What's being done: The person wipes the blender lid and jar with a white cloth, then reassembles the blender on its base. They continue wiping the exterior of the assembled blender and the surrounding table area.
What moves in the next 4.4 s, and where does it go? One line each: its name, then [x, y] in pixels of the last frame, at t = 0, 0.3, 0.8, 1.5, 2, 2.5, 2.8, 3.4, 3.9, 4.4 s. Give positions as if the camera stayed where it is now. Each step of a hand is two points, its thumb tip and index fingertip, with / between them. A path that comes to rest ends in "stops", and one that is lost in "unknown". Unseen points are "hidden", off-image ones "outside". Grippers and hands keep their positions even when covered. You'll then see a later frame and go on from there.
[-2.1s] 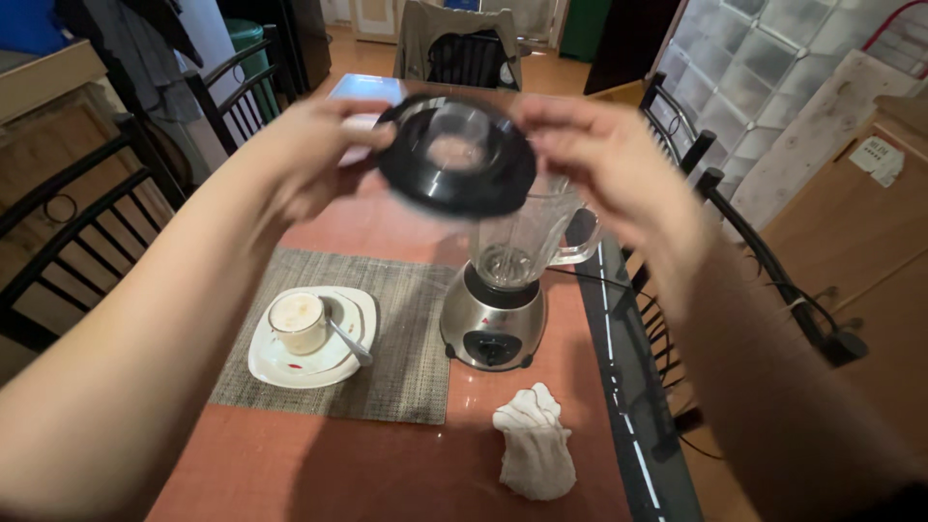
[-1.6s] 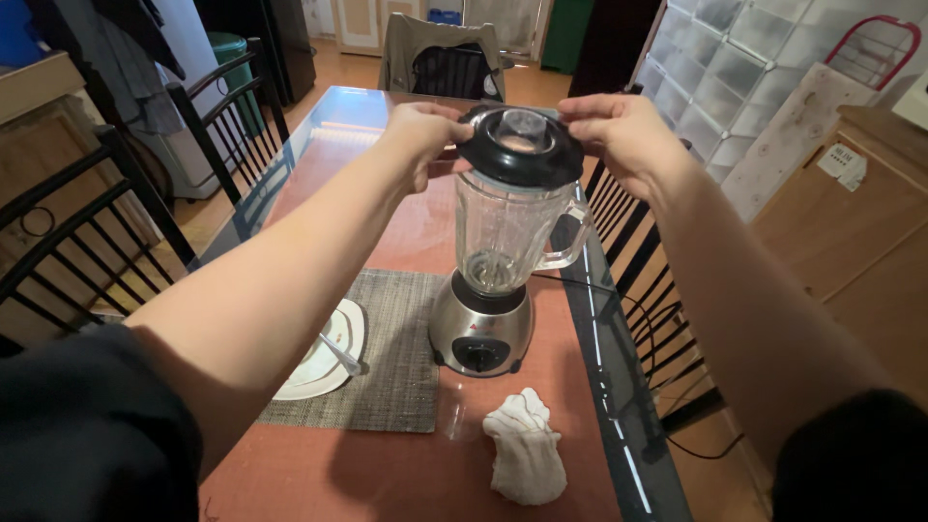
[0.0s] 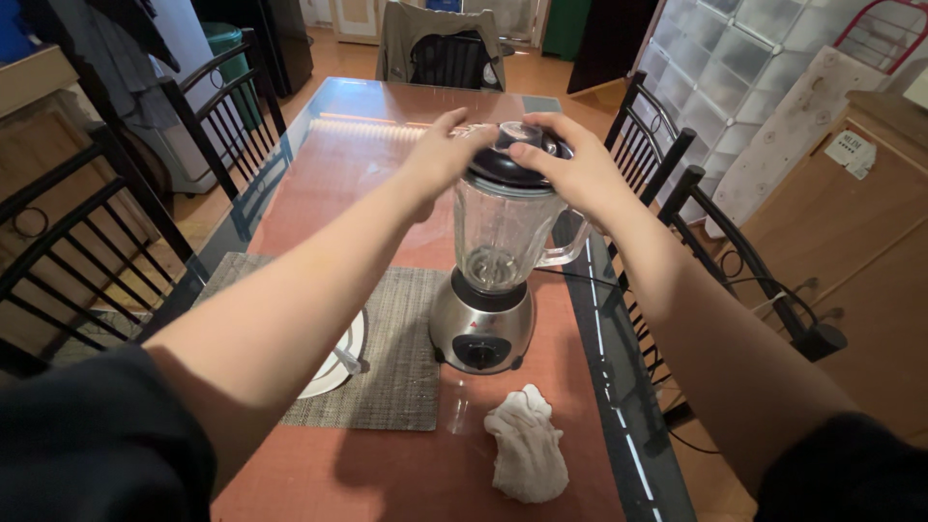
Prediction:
white cloth: [526, 445] [526, 445] [526, 445] [526, 445] [526, 445] [533, 415] [632, 173] [530, 121] [563, 153] [513, 118]
left hand: [487, 135]/[461, 118] [494, 145]/[466, 128] [496, 153]/[469, 130] [500, 160]/[468, 133] [479, 142]/[457, 123] [452, 160]/[438, 164] [463, 147]/[446, 131] [468, 156]/[451, 132] [470, 160]/[456, 135] [447, 141]/[455, 132]
right hand: [519, 150]/[526, 124] [513, 153]/[519, 125] [510, 156]/[523, 125] [516, 158]/[528, 126] [585, 272]/[604, 247] [540, 432]/[520, 418] [638, 194]/[632, 172] [533, 120]/[522, 115] [563, 155]/[566, 137] [513, 117]/[501, 115]

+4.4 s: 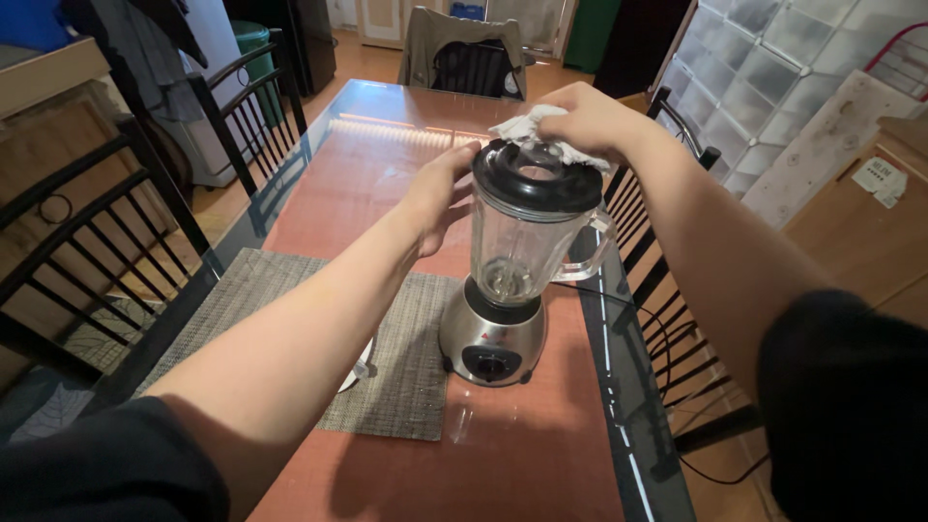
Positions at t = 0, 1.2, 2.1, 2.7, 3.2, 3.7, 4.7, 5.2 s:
white cloth: [541, 135] [531, 148] [634, 213] [491, 209] [632, 225] [620, 229] [605, 187] [588, 153]
left hand: [475, 154]/[482, 145] [510, 143]/[519, 96] [592, 209]/[619, 174] [462, 184]/[477, 168] [609, 196]/[618, 177] [596, 201]/[605, 185] [591, 153]/[595, 137] [504, 109]/[500, 117]
right hand: [542, 134]/[529, 131] [538, 131]/[513, 116] [601, 219]/[620, 196] [478, 189]/[486, 169] [618, 195]/[625, 178] [608, 206]/[614, 191] [592, 151]/[584, 137] [564, 116]/[552, 123]

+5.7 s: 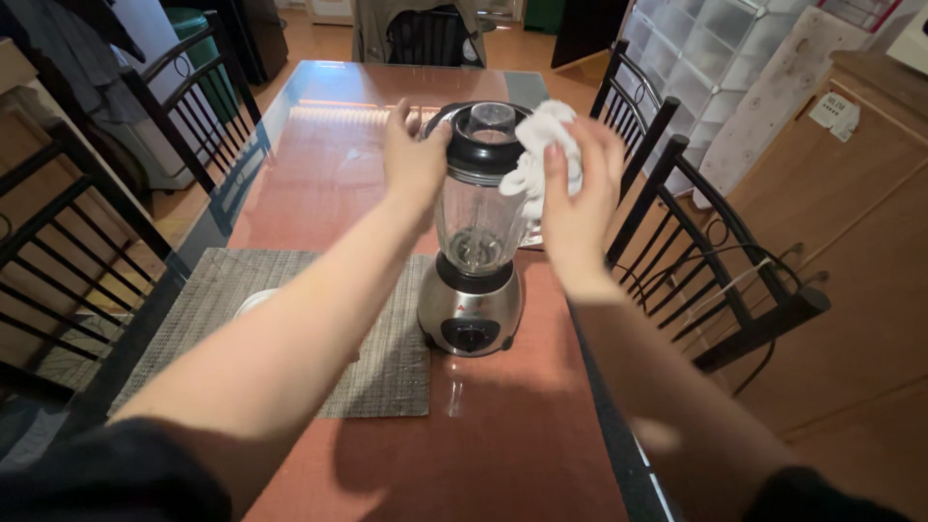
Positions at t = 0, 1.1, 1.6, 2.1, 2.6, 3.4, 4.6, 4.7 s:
white cloth: [544, 151] [484, 261] [495, 239] [454, 215] [429, 190] [428, 205] [481, 220] [497, 231]
left hand: [441, 123]/[410, 106] [464, 264]/[458, 256] [470, 236]/[461, 229] [440, 229]/[434, 216] [403, 175]/[408, 183] [416, 205]/[429, 187] [460, 212]/[444, 203] [474, 233]/[465, 224]
right hand: [552, 151]/[566, 128] [476, 285]/[485, 249] [485, 264]/[490, 225] [453, 269]/[449, 231] [451, 262]/[438, 254] [449, 282]/[426, 247] [489, 265]/[494, 236] [495, 263]/[516, 237]

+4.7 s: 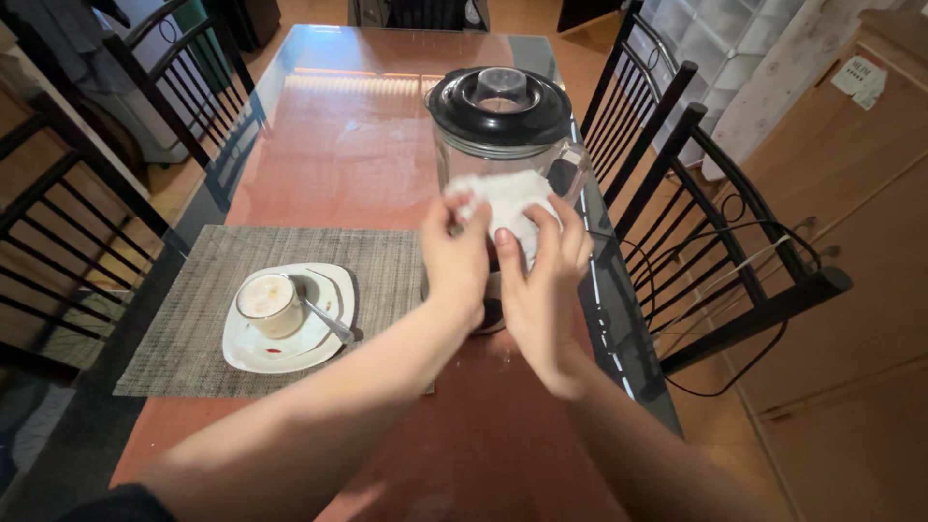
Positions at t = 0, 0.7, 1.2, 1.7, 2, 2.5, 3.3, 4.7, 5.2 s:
white cloth: [508, 207] [556, 193] [553, 180] [568, 109] [552, 85] [535, 70] [520, 62] [563, 79] [511, 52]
left hand: [483, 209]/[473, 199] [535, 231]/[542, 201] [538, 221]/[542, 187] [496, 89]/[483, 50] [494, 101]/[477, 71] [495, 106]/[477, 71] [503, 112]/[482, 80] stops
right hand: [506, 241]/[529, 214] [556, 210]/[560, 190] [553, 196]/[567, 165] [582, 85]/[576, 64] [549, 71]/[542, 48] [542, 66]/[527, 48] [517, 61]/[504, 41] [566, 67]/[556, 55] [500, 55]/[485, 43]

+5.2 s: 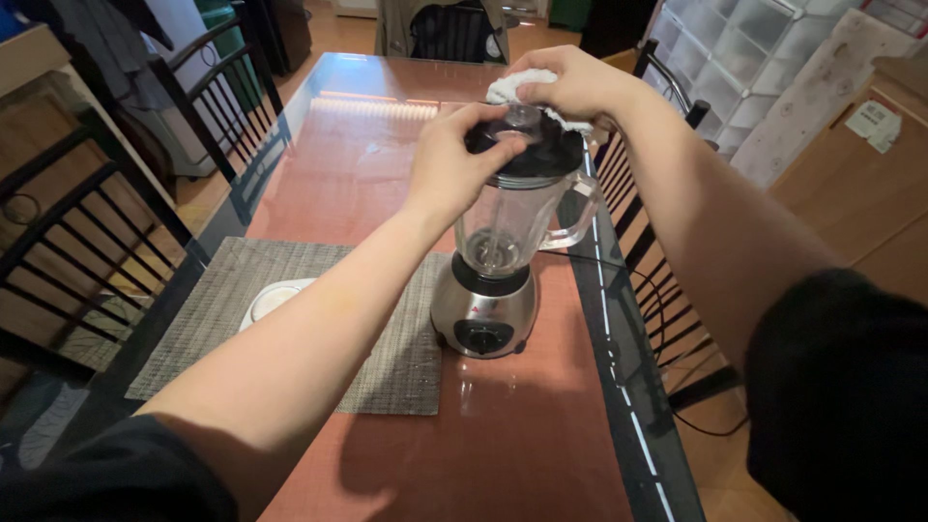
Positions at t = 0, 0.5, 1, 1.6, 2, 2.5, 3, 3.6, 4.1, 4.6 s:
white cloth: [531, 93] [446, 116] [466, 186] [568, 157] [573, 162] [572, 160] [529, 131] [530, 147] [538, 229] [517, 217]
left hand: [519, 147]/[500, 114] [397, 79]/[399, 66] [490, 61]/[501, 56] [511, 131]/[511, 112] [513, 132]/[512, 109] [512, 128]/[512, 104] [491, 159]/[483, 125] [537, 226]/[536, 170] [524, 278]/[495, 242] [501, 236]/[491, 223]
right hand: [520, 96]/[507, 84] [455, 126]/[423, 118] [480, 198]/[459, 193] [580, 175]/[566, 146] [582, 168]/[580, 138] [582, 146]/[576, 120] [480, 181]/[468, 154] [502, 220]/[518, 170] [537, 222]/[577, 212] [527, 230]/[556, 210]

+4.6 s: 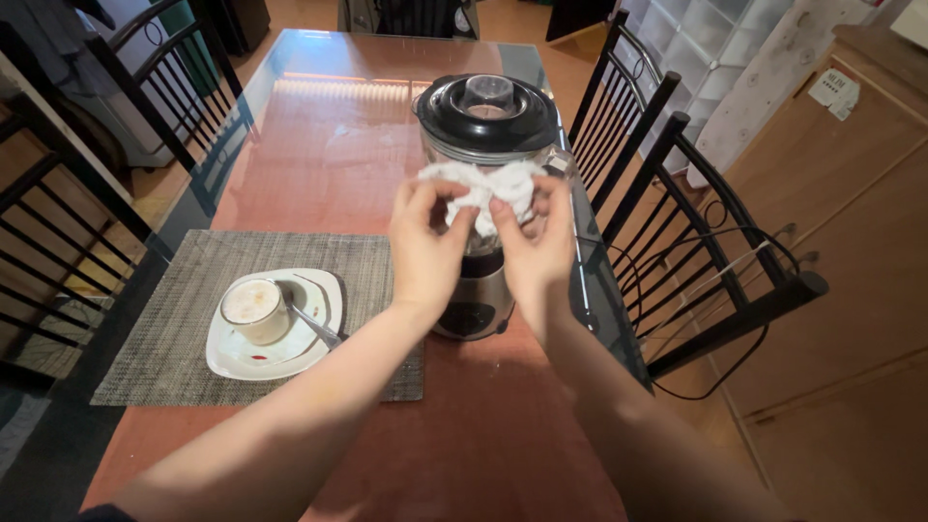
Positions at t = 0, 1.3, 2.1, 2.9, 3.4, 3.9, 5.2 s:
white cloth: [486, 191] [481, 250] [441, 232] [428, 210] [408, 146] [422, 206] [493, 236]
left hand: [470, 211]/[459, 199] [446, 253]/[443, 244] [416, 224]/[420, 208] [410, 196]/[428, 182] [396, 126]/[419, 116] [414, 187]/[429, 185] [465, 234]/[468, 240]
right hand: [496, 204]/[525, 183] [469, 251]/[504, 231] [436, 275]/[448, 231] [439, 283]/[424, 241] [424, 251]/[406, 201] [429, 291]/[413, 243] [500, 249]/[523, 218]

